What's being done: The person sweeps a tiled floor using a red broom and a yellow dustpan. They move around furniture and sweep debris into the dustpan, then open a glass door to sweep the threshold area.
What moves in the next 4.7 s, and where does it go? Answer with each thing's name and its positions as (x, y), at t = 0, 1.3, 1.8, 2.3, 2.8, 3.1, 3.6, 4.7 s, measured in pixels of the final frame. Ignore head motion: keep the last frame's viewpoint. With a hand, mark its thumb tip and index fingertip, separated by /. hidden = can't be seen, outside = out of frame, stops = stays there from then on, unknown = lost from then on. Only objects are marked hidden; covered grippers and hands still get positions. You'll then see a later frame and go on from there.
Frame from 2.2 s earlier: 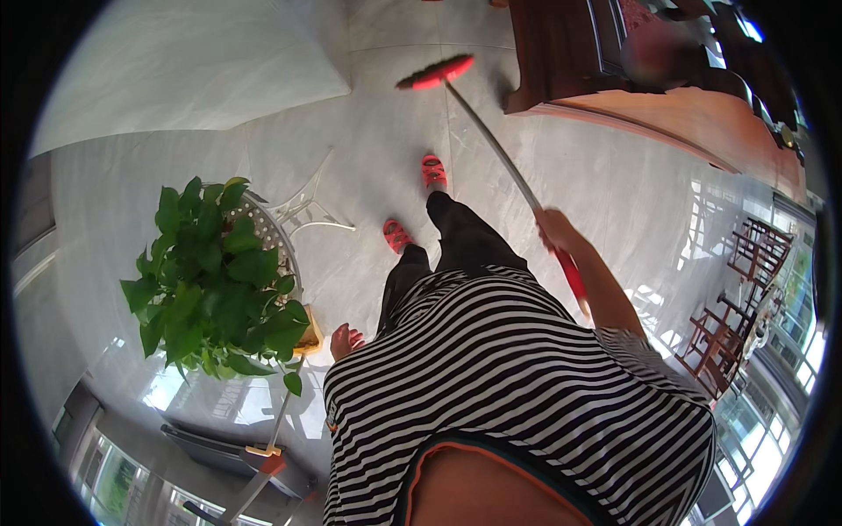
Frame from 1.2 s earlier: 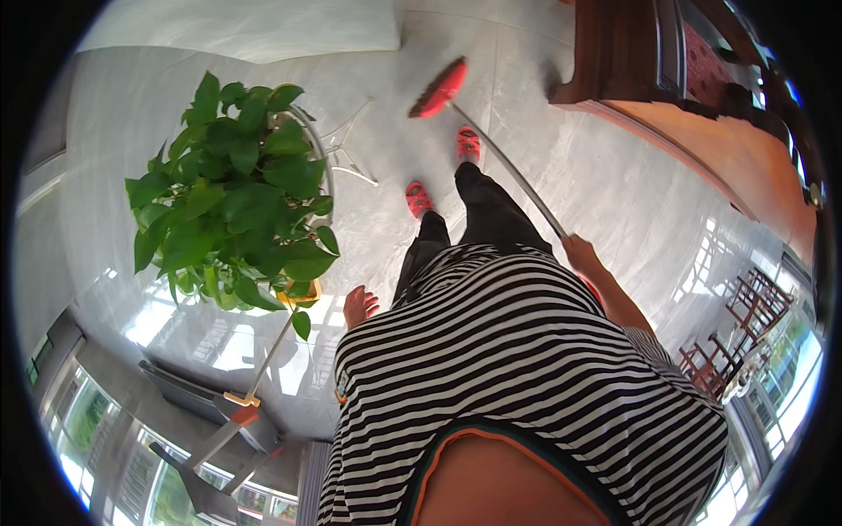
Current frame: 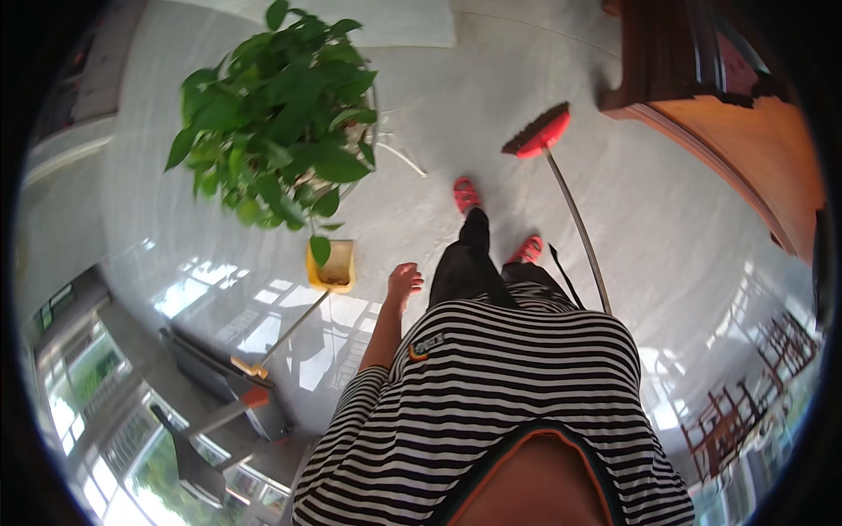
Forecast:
red broom with metal handle: (542, 137) (499, 215) (425, 260) (547, 264) (349, 272) (365, 263) (540, 270) (486, 263)
yellow long-handled dustpan: (331, 268) (331, 268) (331, 268) (326, 279) (324, 279) (323, 279) (323, 297) (327, 314)
left hand: (414, 265)/(416, 266) (292, 380)/(298, 375) (232, 373)/(238, 363) (237, 360)/(229, 370) (245, 355)/(248, 359) (256, 350)/(259, 356) (257, 352)/(260, 363) (276, 363)/(280, 370)
right hand: (601, 324)/(607, 328) (566, 377)/(568, 382) (535, 367)/(547, 367) (576, 403)/(582, 409) (487, 351)/(500, 347) (495, 335)/(499, 330) (571, 403)/(577, 410) (554, 407)/(564, 411)

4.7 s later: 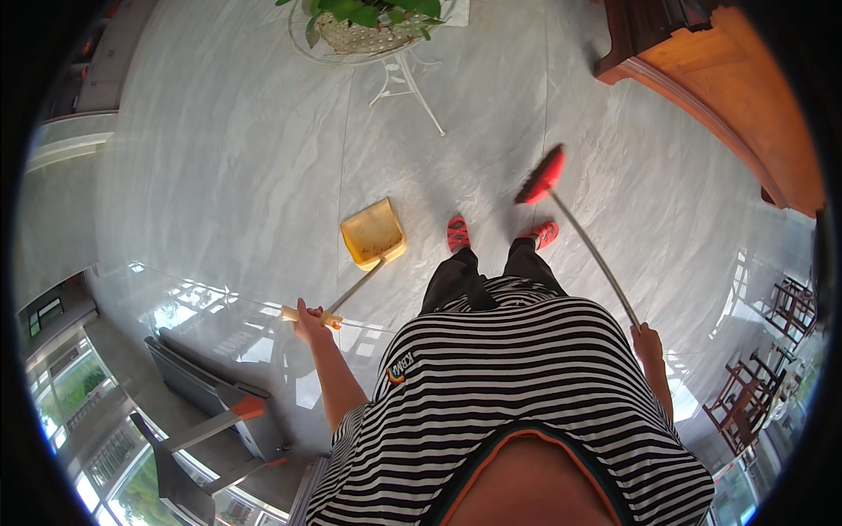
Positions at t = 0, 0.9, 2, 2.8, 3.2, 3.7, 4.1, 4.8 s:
red broom with metal handle: (545, 181) (532, 191) (567, 214) (572, 207) (574, 204) (568, 201) (573, 199) (562, 194)
yellow long-handled dustpan: (374, 237) (345, 246) stops
left hand: (298, 300)/(302, 311) (229, 264)/(236, 259) unknown
right hand: (635, 327)/(643, 333) (627, 314)/(637, 320) (565, 262)/(572, 266) (631, 287)/(632, 291) (635, 292)/(634, 295) (636, 275)/(636, 274) (592, 270)/(596, 269) (626, 298)/(633, 308)

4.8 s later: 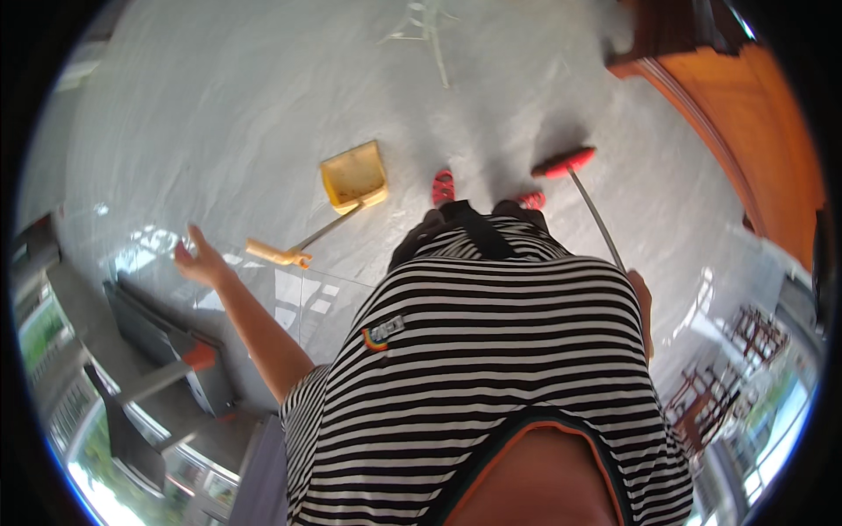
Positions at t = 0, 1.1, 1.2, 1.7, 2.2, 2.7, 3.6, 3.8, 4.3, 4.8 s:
red broom with metal handle: (567, 164) (603, 151) (605, 147) (677, 219) (705, 173) (695, 200) (700, 189) (715, 196) (734, 132) (728, 223)
yellow long-handled dustpan: (355, 180) (481, 176) (506, 180) (611, 179) (661, 154) (653, 104) (670, 83) (678, 89) (709, 124) (729, 161)
left hand: (192, 226)/(180, 241) (329, 152)/(311, 183) (342, 148)/(323, 181) (535, 103)/(523, 142) (651, 52)/(650, 69) (623, 13)/(617, 14) (657, 13)/(653, 10) (666, 19)/(663, 15) (712, 49)/(714, 48) (749, 103)/(750, 100)
right hand: (614, 277)/(619, 288) (581, 293)/(580, 296) (584, 278)/(581, 280) (653, 323)/(650, 327) (678, 258)/(673, 263) (684, 280)/(683, 288) (687, 240)/(685, 248) (698, 234)/(697, 243) (721, 165)/(719, 173) (717, 262)/(715, 266)

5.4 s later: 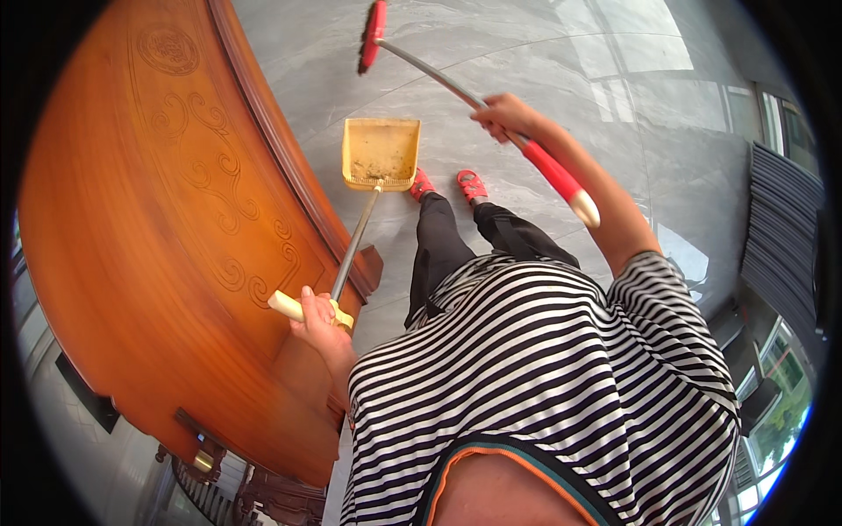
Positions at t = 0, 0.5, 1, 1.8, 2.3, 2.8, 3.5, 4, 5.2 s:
red broom with metal handle: (374, 37) (407, 39) (578, 139) (594, 175) (571, 144) (616, 225) (703, 203) (759, 255) (600, 341)
yellow long-handled dustpan: (380, 156) (354, 132) (430, 175) (421, 194) (441, 209) (455, 201) (602, 237) (633, 233) (516, 267)
left hand: (304, 288)/(315, 311) (264, 234)/(268, 261) (278, 276)/(282, 308) (291, 304)/(296, 309) (310, 295)/(306, 307) (297, 293)/(301, 317) (483, 348)/(470, 380) (547, 362)/(506, 375) (385, 273)/(370, 288)
right hand: (472, 116)/(486, 123) (510, 102)/(522, 113) (611, 311)/(612, 304) (629, 282)/(628, 268) (582, 252)/(581, 244) (597, 338)/(601, 332) (677, 290)/(676, 293) (714, 364)/(713, 354) (529, 389)/(532, 383)

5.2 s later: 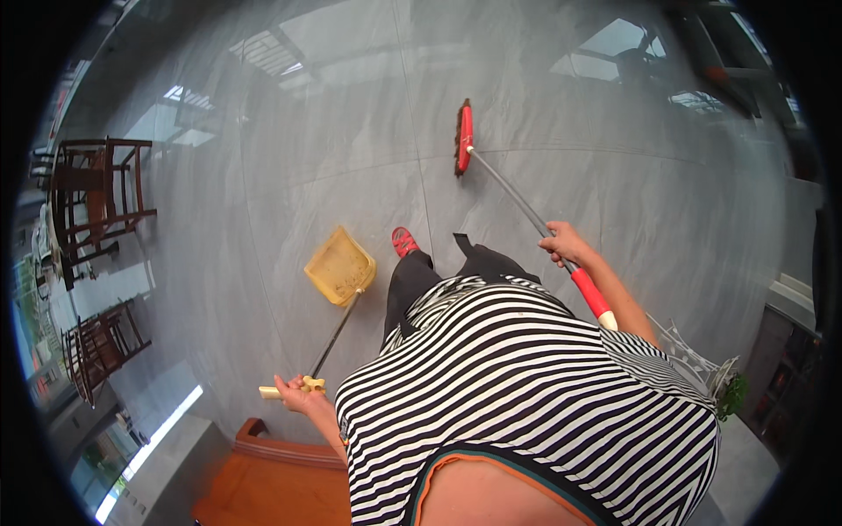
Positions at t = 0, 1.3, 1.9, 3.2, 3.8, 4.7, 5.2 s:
red broom with metal handle: (466, 142) (665, 160) (645, 33) (564, 68) (558, 42) outside (565, 19)
yellow long-handled dustpan: (341, 268) (585, 68) outside outside outside outside outside
left hand: (273, 374)/(286, 386) outside outside outside outside outside outside
right hand: (540, 239)/(543, 231) (658, 294)/(654, 292) (646, 86)/(648, 93) (450, 47)/(456, 61) (410, 18)/(423, 38) outside (480, 3)/(473, 3)

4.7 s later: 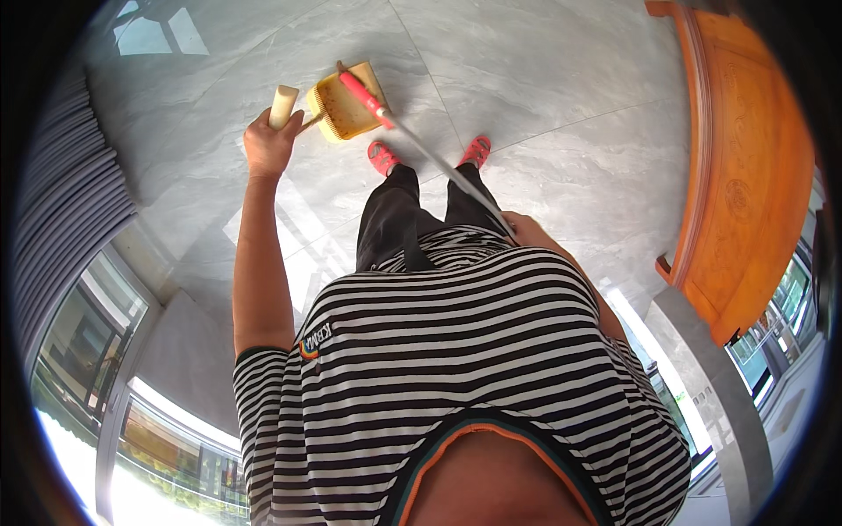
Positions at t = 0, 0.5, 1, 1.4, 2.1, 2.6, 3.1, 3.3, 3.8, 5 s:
red broom with metal handle: (367, 100) (495, 18) (280, 148) (422, 10) outside outside (128, 32) hidden (129, 14) (109, 298)
yellow long-handled dustpan: (345, 108) (307, 132) (269, 173) (258, 183) (257, 88) (198, 63) (141, 116) (118, 133) (97, 131) (151, 337)
left hand: (297, 116)/(284, 124) (229, 193)/(226, 208) (217, 225)/(219, 235) (202, 257)/(206, 268) (183, 242)/(188, 255) (157, 174)/(162, 184) (129, 215)/(135, 222) (121, 222)/(128, 230) (104, 200)/(108, 206) (192, 378)/(197, 380)
right hand: (505, 233)/(497, 214) (532, 110)/(540, 117) (453, 229)/(445, 209) (534, 155)/(538, 149) outside outside outside unknown

